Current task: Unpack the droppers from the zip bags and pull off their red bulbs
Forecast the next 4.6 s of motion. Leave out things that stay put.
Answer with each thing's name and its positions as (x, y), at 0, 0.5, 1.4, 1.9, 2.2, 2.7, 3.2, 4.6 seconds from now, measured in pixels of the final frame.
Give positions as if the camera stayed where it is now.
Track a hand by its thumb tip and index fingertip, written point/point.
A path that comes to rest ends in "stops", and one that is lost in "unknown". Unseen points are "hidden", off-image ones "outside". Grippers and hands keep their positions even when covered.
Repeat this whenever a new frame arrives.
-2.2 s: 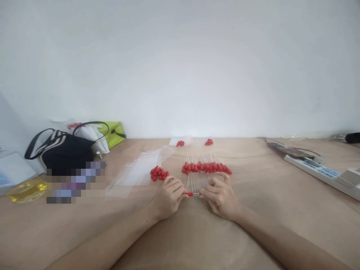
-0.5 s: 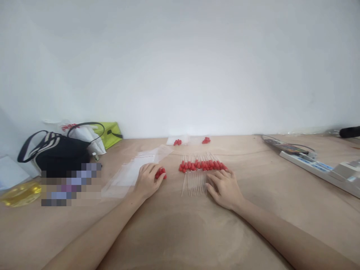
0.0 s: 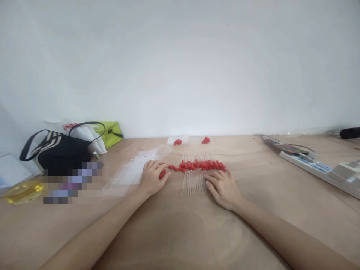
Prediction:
red dropper bulb: hidden hidden (185, 187) (186, 195) (166, 185) (160, 163) hidden hidden
glass dropper tube: hidden hidden (196, 187) (194, 195) (211, 183) (211, 175) hidden hidden
left hand: (169, 172)/(169, 168) (184, 163)/(180, 167) (177, 187)/(179, 188) (187, 195)/(186, 197) (170, 188)/(171, 191) (160, 166)/(162, 161) (176, 170)/(173, 167) (183, 191)/(181, 194)
right hand: (209, 182)/(204, 181) (210, 183)/(205, 181) (199, 192)/(194, 181) (197, 195)/(193, 195) (211, 187)/(208, 188) (218, 178)/(212, 177) (207, 184)/(207, 180) (197, 193)/(194, 184)

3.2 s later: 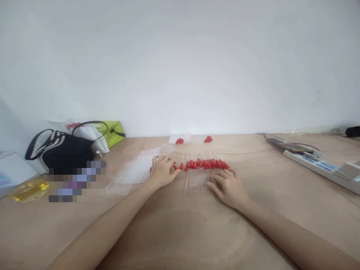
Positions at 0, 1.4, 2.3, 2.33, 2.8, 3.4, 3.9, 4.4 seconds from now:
red dropper bulb: hidden (187, 188) (169, 179) (169, 177) hidden hidden hidden hidden
glass dropper tube: hidden (198, 188) (211, 179) (210, 177) (216, 175) hidden hidden hidden
red dropper bulb: hidden hidden hidden hidden hidden (187, 165) (182, 164) (192, 187)
glass dropper tube: hidden hidden hidden hidden hidden hidden (187, 157) (202, 188)
left hand: (179, 169)/(175, 166) (186, 189)/(184, 193) (166, 180)/(170, 178) (165, 178)/(170, 175) (164, 167)/(162, 167) (189, 168)/(184, 168) (179, 167)/(179, 170) (185, 186)/(190, 186)
right hand: (210, 183)/(210, 179) (201, 191)/(196, 183) (216, 180)/(216, 183) (216, 179)/(216, 183) (223, 178)/(218, 176) (214, 184)/(211, 179) (215, 180)/(212, 173) (205, 190)/(200, 184)

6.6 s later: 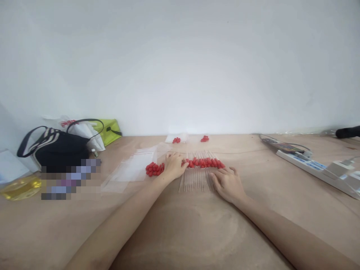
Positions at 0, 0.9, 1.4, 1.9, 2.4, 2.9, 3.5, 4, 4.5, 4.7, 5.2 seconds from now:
red dropper bulb: (183, 163) (187, 187) (187, 190) (169, 179) hidden hidden hidden hidden hidden hidden hidden
glass dropper tube: hidden (197, 186) (195, 190) (210, 169) (215, 171) hidden hidden hidden hidden hidden hidden
red dropper bulb: hidden hidden hidden hidden hidden (182, 163) (179, 175) (185, 184) (184, 190) (184, 190) (140, 161)
glass dropper tube: hidden hidden hidden hidden hidden hidden (194, 174) (193, 184) (193, 190) (193, 190) (210, 169)
left hand: (187, 163)/(186, 165) (180, 186)/(182, 188) (187, 190)/(186, 193) (165, 179)/(170, 178) (167, 166)/(166, 166) (180, 163)/(176, 166) (177, 174)/(177, 177) (186, 185)/(186, 183) (184, 189)/(183, 191) (184, 189)/(183, 192) (140, 162)/(141, 160)
right hand: (213, 174)/(213, 180) (200, 188)/(196, 183) (200, 190)/(197, 191) (218, 174)/(213, 173) (218, 174)/(213, 174) (215, 174)/(213, 179) (207, 180)/(206, 164) (197, 187)/(193, 186) (199, 191)/(197, 192) (200, 191)/(197, 192) (215, 172)/(209, 171)

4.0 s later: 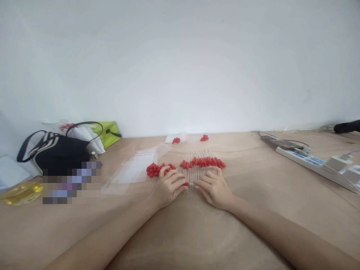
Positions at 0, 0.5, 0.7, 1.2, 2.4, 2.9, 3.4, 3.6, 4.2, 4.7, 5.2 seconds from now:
red dropper bulb: (186, 184) (185, 189) (185, 190) (140, 162) (145, 170) (145, 170) (145, 170) (145, 170) (145, 170) (145, 170) hidden
glass dropper tube: (194, 184) (194, 189) (194, 189) (210, 168) hidden hidden hidden hidden hidden hidden hidden
red dropper bulb: hidden hidden hidden hidden hidden (174, 163) (183, 182) (185, 187) (182, 192) (138, 161) (140, 164)
glass dropper tube: hidden hidden hidden hidden hidden (184, 156) (195, 182) (195, 187) (193, 192) (207, 168) hidden
left hand: (187, 185)/(187, 182) (185, 188)/(184, 191) (185, 188)/(184, 191) (140, 164)/(142, 161) (185, 160)/(181, 162) (172, 164)/(172, 167) (181, 183)/(180, 186) (186, 188)/(188, 184) (182, 190)/(181, 193) (140, 162)/(139, 160) (147, 162)/(144, 160)
right hand: (197, 186)/(194, 185) (200, 190)/(198, 191) (201, 191)/(198, 191) (215, 171)/(210, 170) (217, 172)/(213, 171) (217, 170)/(212, 169) (201, 185)/(196, 178) (200, 186)/(197, 185) (203, 190)/(200, 192) (210, 173)/(207, 172) (202, 182)/(204, 175)

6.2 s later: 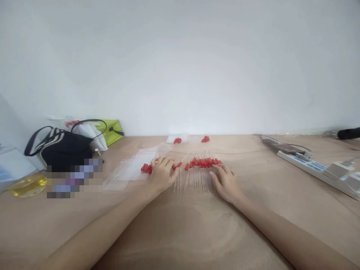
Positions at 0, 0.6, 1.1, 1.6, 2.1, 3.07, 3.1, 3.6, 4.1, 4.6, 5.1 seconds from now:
red dropper bulb: (178, 165) (184, 183) (185, 190) (184, 191) (139, 158) (139, 167) stops
glass dropper tube: (186, 157) (194, 183) (194, 190) (195, 191) (209, 169) hidden hidden hidden hidden hidden hidden
red dropper bulb: hidden hidden hidden hidden (186, 167) (186, 167) (187, 167) (181, 163) (183, 183) (187, 190) (179, 190)
glass dropper tube: hidden hidden hidden hidden hidden hidden hidden (187, 156) (196, 181) (194, 190) (200, 190)
left hand: (177, 166)/(176, 168) (181, 184)/(181, 186) (186, 190)/(183, 191) (181, 188)/(180, 193) (139, 161)/(140, 157) (182, 168)/(180, 170) (185, 168)/(181, 170) (179, 166)/(177, 168) (180, 184)/(181, 184) (188, 191)/(190, 190) (179, 186)/(179, 190)
right hand: (212, 174)/(211, 167) (199, 186)/(195, 182) (200, 189)/(199, 191) (203, 190)/(202, 191) (215, 173)/(210, 173) (216, 171)/(219, 172) (217, 171)/(220, 172) (216, 172)/(216, 173) (200, 186)/(197, 174) (198, 191)/(196, 191) (206, 188)/(203, 190)

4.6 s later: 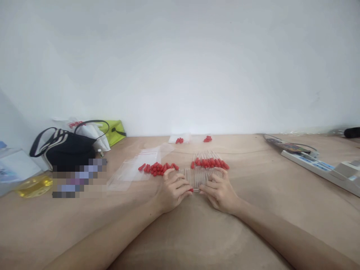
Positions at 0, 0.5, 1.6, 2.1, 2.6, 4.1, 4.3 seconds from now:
red dropper bulb: (191, 190) (183, 190) hidden hidden hidden hidden hidden
red dropper bulb: hidden hidden (193, 164) (193, 162) (184, 183) (165, 164) (144, 159)
glass dropper tube: hidden hidden hidden hidden (198, 182) (209, 170) (211, 166)
left hand: (192, 191)/(193, 190) (183, 187)/(182, 190) (160, 162)/(159, 162) (194, 165)/(188, 168) (180, 184)/(181, 184) (162, 167)/(164, 166) (146, 162)/(147, 159)
right hand: (202, 191)/(200, 191) (210, 188)/(207, 190) (211, 182)/(211, 179) (221, 172)/(219, 174) (207, 186)/(205, 171) (216, 173)/(212, 173) (217, 171)/(211, 169)

